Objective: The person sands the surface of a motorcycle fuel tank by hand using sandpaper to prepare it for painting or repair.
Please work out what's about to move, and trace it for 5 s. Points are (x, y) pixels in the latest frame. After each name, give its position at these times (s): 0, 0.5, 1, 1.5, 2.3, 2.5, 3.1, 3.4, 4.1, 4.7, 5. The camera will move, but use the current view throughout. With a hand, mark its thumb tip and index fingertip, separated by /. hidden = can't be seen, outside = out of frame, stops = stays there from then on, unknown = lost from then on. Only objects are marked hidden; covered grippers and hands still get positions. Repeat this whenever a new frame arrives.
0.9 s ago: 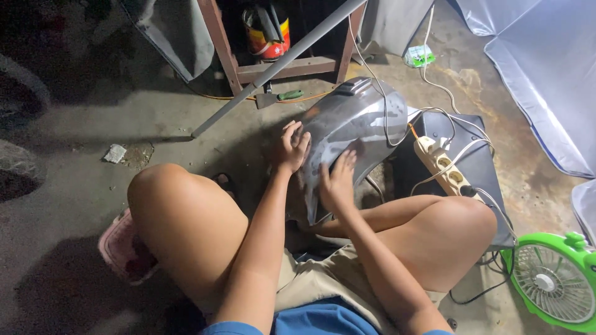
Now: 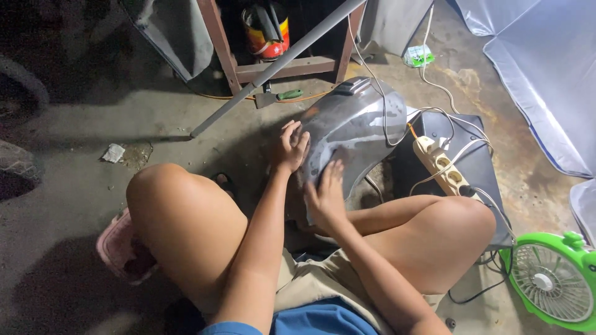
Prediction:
dark sandpaper sheet: (333, 165) (337, 161) (345, 155) (352, 152) (353, 151) (336, 162) (351, 150) (355, 145) (348, 143) (336, 160) (338, 155)
right hand: (306, 182)/(332, 162) (309, 182)/(333, 162) (319, 168)/(344, 151) (322, 161)/(349, 148) (322, 161)/(349, 147) (307, 182)/(332, 163) (321, 164)/(347, 148) (324, 158)/(349, 141) (318, 161)/(340, 139) (305, 185)/(327, 161) (307, 181)/(328, 157)

